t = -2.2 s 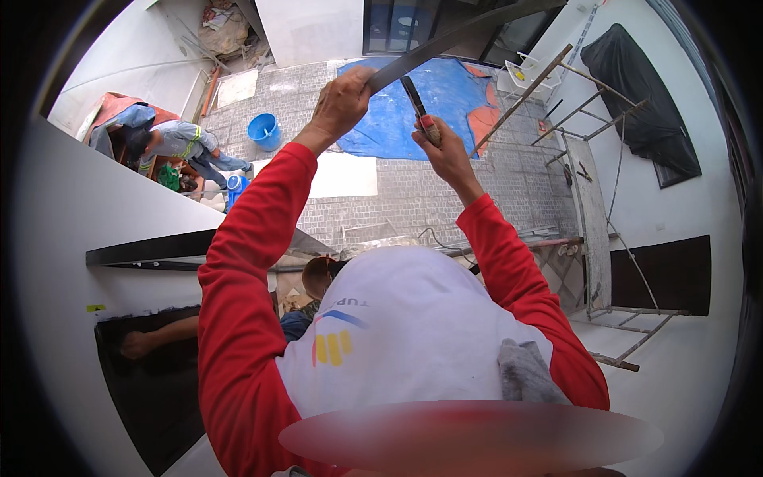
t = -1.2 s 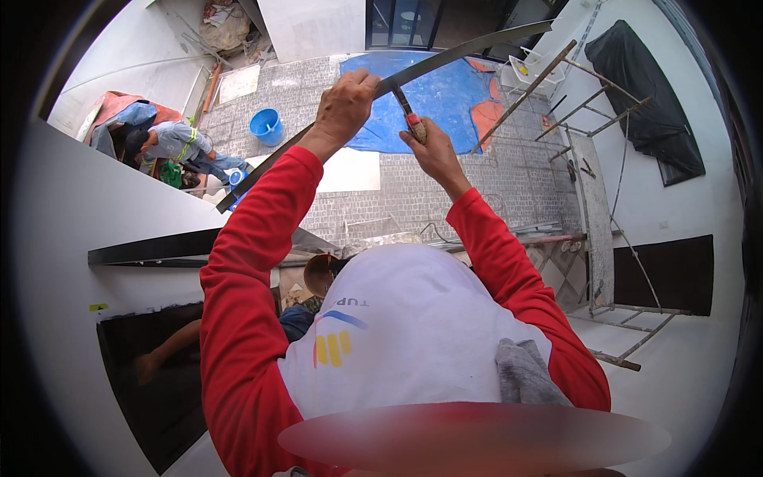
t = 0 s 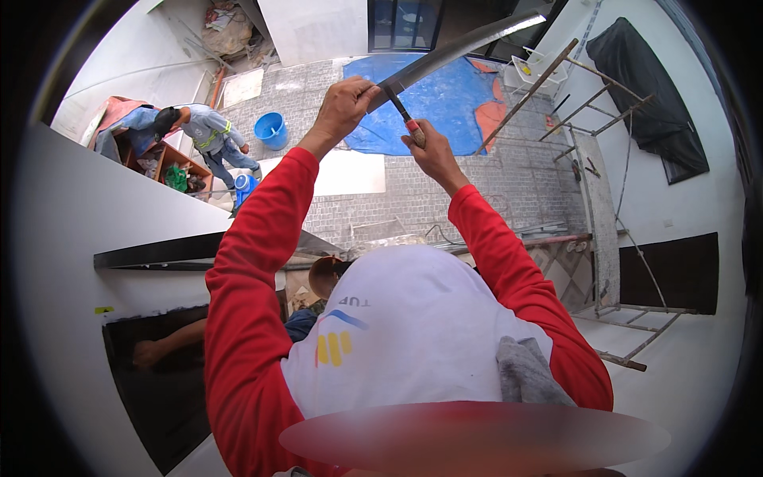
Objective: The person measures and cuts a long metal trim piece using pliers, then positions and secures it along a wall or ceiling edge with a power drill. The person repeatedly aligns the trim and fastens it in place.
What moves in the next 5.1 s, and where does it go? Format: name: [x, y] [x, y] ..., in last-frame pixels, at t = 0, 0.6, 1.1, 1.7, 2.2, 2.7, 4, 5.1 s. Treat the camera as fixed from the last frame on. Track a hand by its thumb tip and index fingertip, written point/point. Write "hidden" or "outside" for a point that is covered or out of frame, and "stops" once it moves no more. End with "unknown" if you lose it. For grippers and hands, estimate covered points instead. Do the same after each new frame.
long silver metal trim strip: [386, 89] [377, 84] [375, 84] [375, 82] [375, 82] [376, 81] [379, 86] [374, 80]
metal hand tool with red-banded handle: [408, 120] [390, 124] [391, 124] [393, 122] [392, 121] [405, 109] [409, 112] [393, 118]
left hand: [376, 89]/[374, 89] [369, 82]/[367, 82] [367, 82]/[364, 82] [368, 79]/[366, 82] [369, 80]/[370, 78] [368, 81]/[364, 80] [371, 84]/[368, 87] [365, 78]/[363, 77]
right hand: [405, 137]/[411, 126] [390, 142]/[395, 131] [392, 142]/[402, 136] [393, 137]/[401, 127] [395, 136]/[401, 123] [405, 126]/[410, 113] [403, 127]/[412, 117] [397, 135]/[400, 119]

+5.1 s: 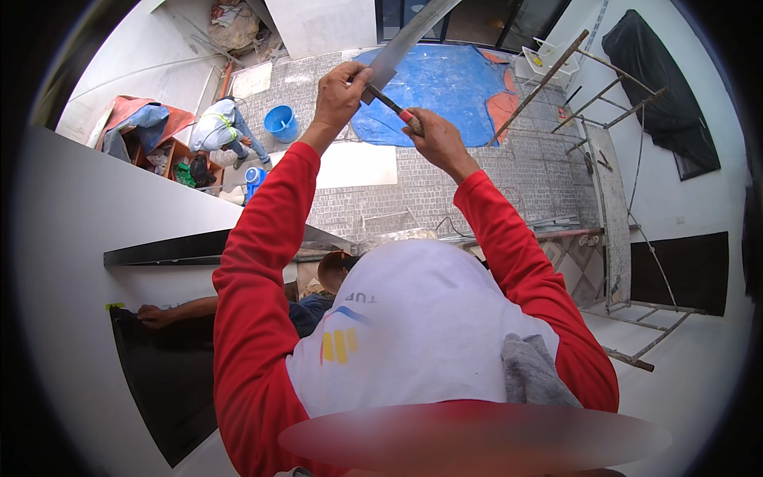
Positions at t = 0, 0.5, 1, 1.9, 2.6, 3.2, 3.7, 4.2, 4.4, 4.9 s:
metal hand tool with red-banded handle: [401, 112] [398, 115] [398, 114] [395, 119] [397, 121] [411, 109] [420, 102] [418, 99] [411, 108] [400, 109]
left hand: [370, 72]/[368, 71] [373, 71]/[372, 70] [369, 69]/[369, 72] [368, 68]/[369, 77] [372, 75]/[375, 78] [370, 83]/[366, 86] [377, 80]/[380, 86] [369, 81]/[372, 78] [366, 75]/[370, 73] [363, 73]/[365, 74]
right hand: [405, 129]/[407, 113] [403, 131]/[407, 116] [403, 131]/[408, 117] [399, 134]/[410, 125] [401, 135]/[405, 123] [411, 122]/[416, 109] [414, 116]/[420, 103] [418, 114]/[419, 98] [414, 124]/[414, 104] [403, 123]/[405, 111]

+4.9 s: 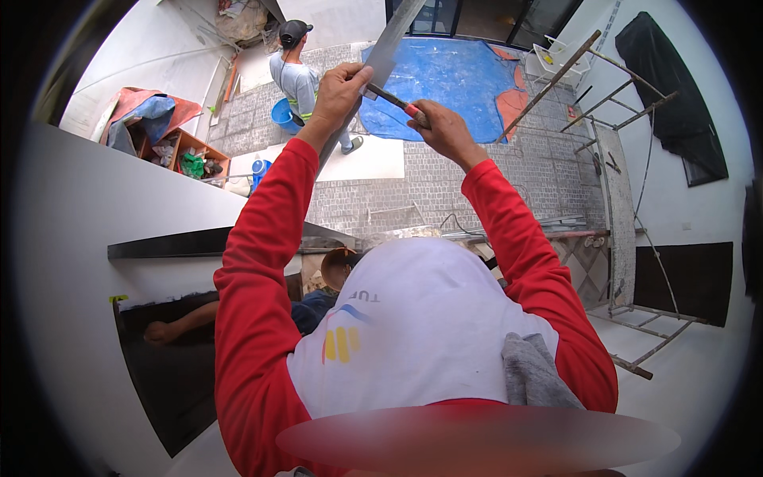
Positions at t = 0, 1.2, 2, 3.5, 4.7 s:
long silver metal trim strip: [378, 69] [389, 71] [379, 71] [376, 40] [409, 81]
metal hand tool with red-banded handle: [407, 107] [422, 101] [413, 108] [413, 173] [405, 200]
left hand: [369, 69]/[371, 70] [375, 79]/[378, 84] [378, 70]/[385, 68] [372, 48]/[377, 45] [408, 90]/[405, 80]
right hand: [409, 121]/[411, 109] [431, 109]/[431, 98] [416, 111]/[423, 108] [420, 177]/[418, 175] [414, 213]/[415, 205]

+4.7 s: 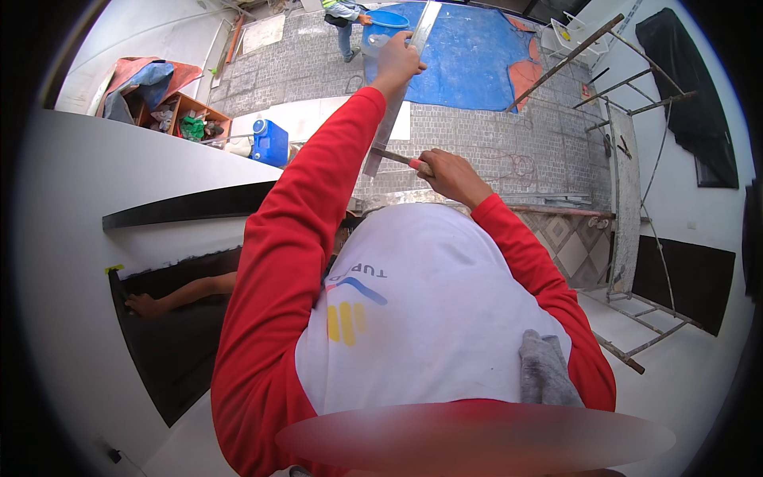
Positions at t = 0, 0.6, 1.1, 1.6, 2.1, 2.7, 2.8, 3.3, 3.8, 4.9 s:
long silver metal trim strip: [418, 38] [454, 64] [441, 50] [431, 38] [440, 78] [411, 138] [403, 141] [394, 157] [391, 158] [385, 160]
metal hand tool with red-banded handle: [409, 162] [426, 161] [435, 155] [423, 152] [434, 185] [415, 230] [415, 233] [422, 243] stops
left hand: [417, 47]/[414, 38] [430, 103]/[428, 103] [420, 92]/[419, 89] [409, 85]/[402, 88] [421, 134]/[416, 133] [402, 195]/[399, 198] [399, 201]/[396, 204] [398, 211]/[396, 220] [393, 250]/[388, 250] [392, 246]/[391, 254]
right hand: [418, 177]/[419, 167] [430, 164]/[441, 170] [452, 162]/[450, 155] [432, 155]/[444, 155] [444, 195]/[449, 187] [425, 238]/[428, 233] [426, 241]/[427, 236] [434, 248]/[437, 244] [432, 249]/[434, 244] [427, 254]/[427, 248]

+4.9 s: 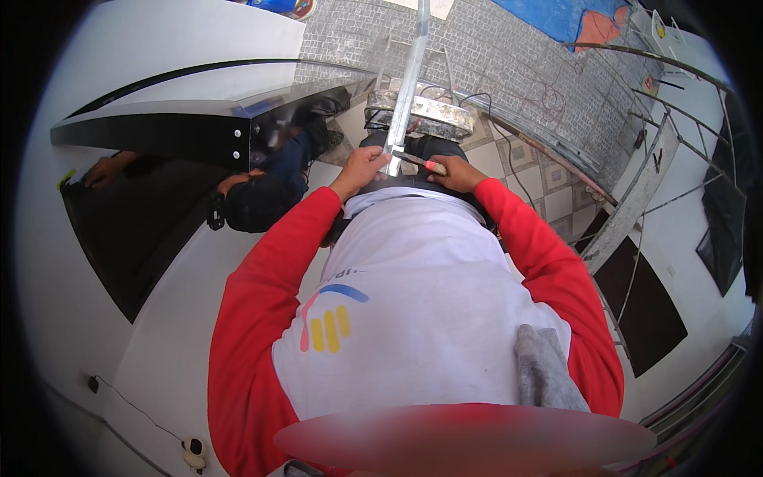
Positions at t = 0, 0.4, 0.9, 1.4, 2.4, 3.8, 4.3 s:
metal hand tool with red-banded handle: [426, 163] [427, 161] [428, 166] [429, 167] [433, 170] [439, 155] [434, 150]
left hand: [391, 157]/[387, 165] [387, 163]/[384, 170] [390, 157]/[385, 167] [389, 155]/[389, 170] [401, 137]/[401, 138] [398, 136]/[404, 140] [398, 149]/[401, 151]
right hand: [429, 178]/[431, 169] [433, 175]/[437, 165] [433, 185]/[438, 172] [435, 183]/[436, 172] [440, 188]/[442, 173] [443, 174]/[443, 153] [438, 167]/[443, 150]

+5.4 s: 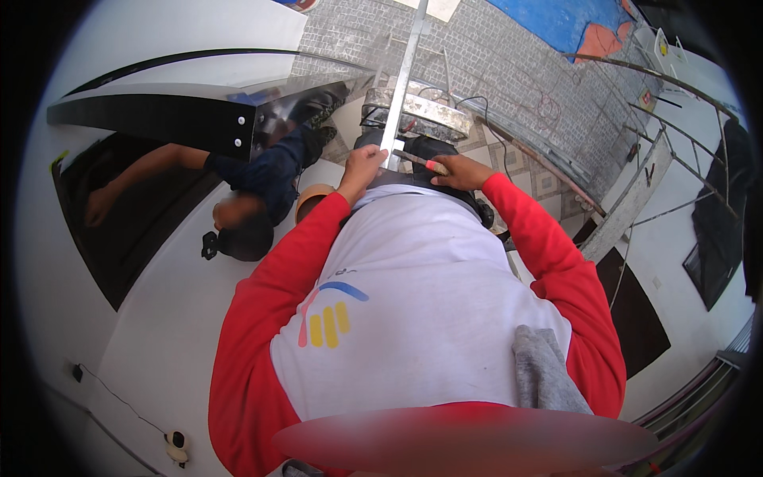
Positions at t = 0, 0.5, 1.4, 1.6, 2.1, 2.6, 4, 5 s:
long silver metal trim strip: [412, 45] [407, 45] [431, 46] [473, 4] outside outside outside hidden
left hand: [386, 151]/[387, 158] [386, 146]/[389, 160] [414, 99]/[419, 101] [430, 75]/[433, 80] [437, 55]/[439, 63] [410, 56]/[416, 62] [435, 55]/[439, 65] [491, 82]/[496, 67]
right hand: [430, 180]/[432, 164] [431, 181]/[430, 167] [450, 166]/[453, 152] [508, 146]/[505, 142] unknown

